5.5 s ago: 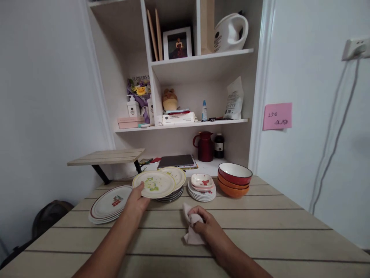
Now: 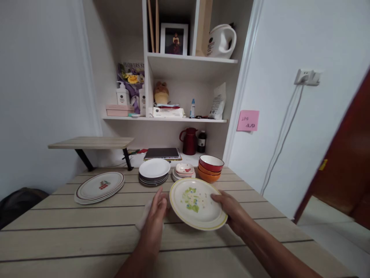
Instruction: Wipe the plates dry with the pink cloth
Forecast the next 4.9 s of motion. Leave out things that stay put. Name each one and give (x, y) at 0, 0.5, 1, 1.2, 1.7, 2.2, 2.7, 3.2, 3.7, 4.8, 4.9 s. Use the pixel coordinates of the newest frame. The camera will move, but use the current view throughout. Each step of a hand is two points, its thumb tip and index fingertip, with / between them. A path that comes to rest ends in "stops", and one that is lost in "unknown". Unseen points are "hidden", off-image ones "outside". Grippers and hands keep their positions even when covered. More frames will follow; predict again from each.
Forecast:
pink cloth: (144, 219) (144, 219) (144, 219) (144, 219) (144, 219) (144, 219) (141, 222) (135, 234) stops
large yellow-rimmed floral plates: (198, 203) (207, 207) (205, 208) (205, 209) (200, 206) stops
red-rimmed patterned plate: (101, 185) (101, 185) (101, 185) (101, 185) (101, 185) (101, 185) (101, 185) (100, 188) (107, 195) (158, 187) (165, 183)
right hand: (209, 198)/(207, 195) (218, 202)/(219, 200) (218, 199)/(221, 203) (218, 199)/(223, 207) (214, 195)/(214, 198) (229, 185)/(226, 185) (142, 217)/(144, 207) (133, 189)/(132, 188) (116, 191)/(114, 198) (165, 193)/(170, 182) (170, 190)/(175, 179)

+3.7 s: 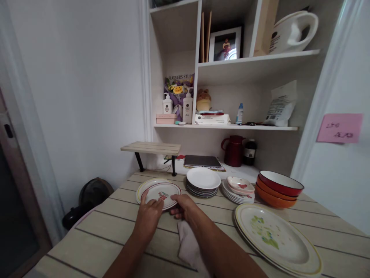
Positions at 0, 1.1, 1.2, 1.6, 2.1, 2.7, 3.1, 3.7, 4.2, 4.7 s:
pink cloth: (188, 246) (188, 246) (188, 246) (179, 222) (210, 221) (219, 219) (207, 231) (210, 240) (198, 227) (214, 209)
red-rimmed patterned plate: (161, 195) (218, 199) (224, 195) (220, 197) (205, 226) (205, 233) (214, 220) (210, 224) (211, 227) (207, 229)
left hand: (160, 206)/(167, 202) (201, 228)/(196, 207) (196, 225)/(188, 204) (180, 221)/(182, 214) (210, 231)/(210, 206) (213, 226)/(227, 215) (199, 227)/(205, 208) (200, 232)/(206, 212) (188, 222)/(192, 203) (207, 210)/(208, 190)
right hand: (169, 194)/(168, 200) (232, 209)/(232, 196) (237, 207)/(238, 194) (234, 207)/(230, 197) (224, 216)/(211, 212) (225, 214)/(213, 210) (234, 208)/(216, 204) (231, 210)/(213, 208) (227, 212)/(210, 209) (226, 212)/(208, 208)

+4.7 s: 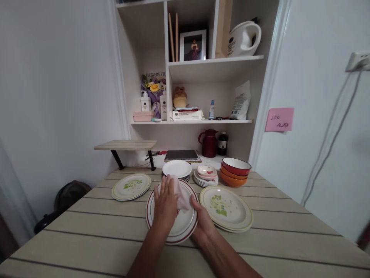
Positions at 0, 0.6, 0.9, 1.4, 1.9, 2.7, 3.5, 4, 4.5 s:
pink cloth: (181, 194) (177, 217) (187, 202) (167, 205) (187, 225) (171, 221) (167, 207) (184, 230) (193, 216)
red-rimmed patterned plate: (173, 211) (177, 203) (173, 210) (174, 211) (182, 201) (176, 209) (172, 214) (180, 205) (174, 210)
left hand: (174, 196)/(176, 178) (163, 220)/(178, 204) (181, 203)/(184, 183) (158, 208)/(162, 189) (177, 228)/(186, 208) (163, 223)/(165, 203) (165, 211)/(162, 192) (179, 235)/(185, 212) (197, 215)/(194, 195)
right hand: (188, 195)/(174, 193) (193, 191)/(179, 191) (189, 195)/(179, 193) (187, 195)/(173, 195) (197, 191)/(183, 191) (189, 195)/(175, 194) (185, 197)/(172, 197) (194, 193)/(180, 193) (190, 196)/(179, 197)

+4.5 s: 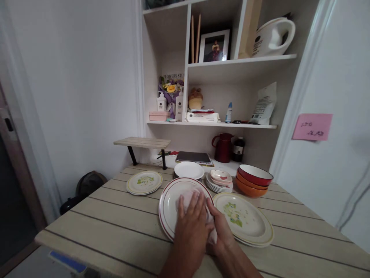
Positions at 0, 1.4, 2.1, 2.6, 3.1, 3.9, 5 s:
pink cloth: (205, 220) (203, 214) (184, 201) (194, 214) (190, 218) (193, 206) (180, 208)
left hand: (209, 220)/(207, 199) (209, 225)/(213, 204) (184, 203)/(187, 182) (189, 216)/(197, 195) (192, 228)/(199, 208) (195, 210)/(200, 190) (175, 206)/(186, 201)
right hand: (203, 199)/(191, 199) (206, 198)/(195, 198) (201, 198)/(188, 194) (201, 199)/(187, 198) (201, 199)/(187, 199) (200, 200)/(186, 198) (188, 216)/(184, 197)

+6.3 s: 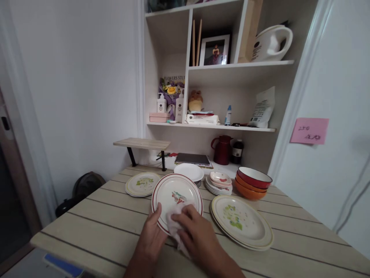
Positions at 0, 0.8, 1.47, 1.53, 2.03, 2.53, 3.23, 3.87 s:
pink cloth: (175, 224) (175, 209) (178, 204) (185, 199) (174, 214) (178, 210) (178, 210) (191, 220)
red-rimmed patterned plate: (177, 204) (189, 215) (194, 224) (193, 223) (188, 215) (183, 215) (176, 214) (176, 214)
left hand: (165, 202)/(174, 193) (171, 204)/(184, 199) (174, 204)/(188, 201) (174, 205)/(187, 201) (171, 204)/(184, 200) unknown
right hand: (182, 230)/(171, 218) (182, 213)/(171, 199) (186, 212)/(174, 198) (190, 208)/(179, 194) (182, 222)/(172, 197) (197, 199)/(204, 185) (194, 205)/(181, 206) (193, 205)/(181, 205)

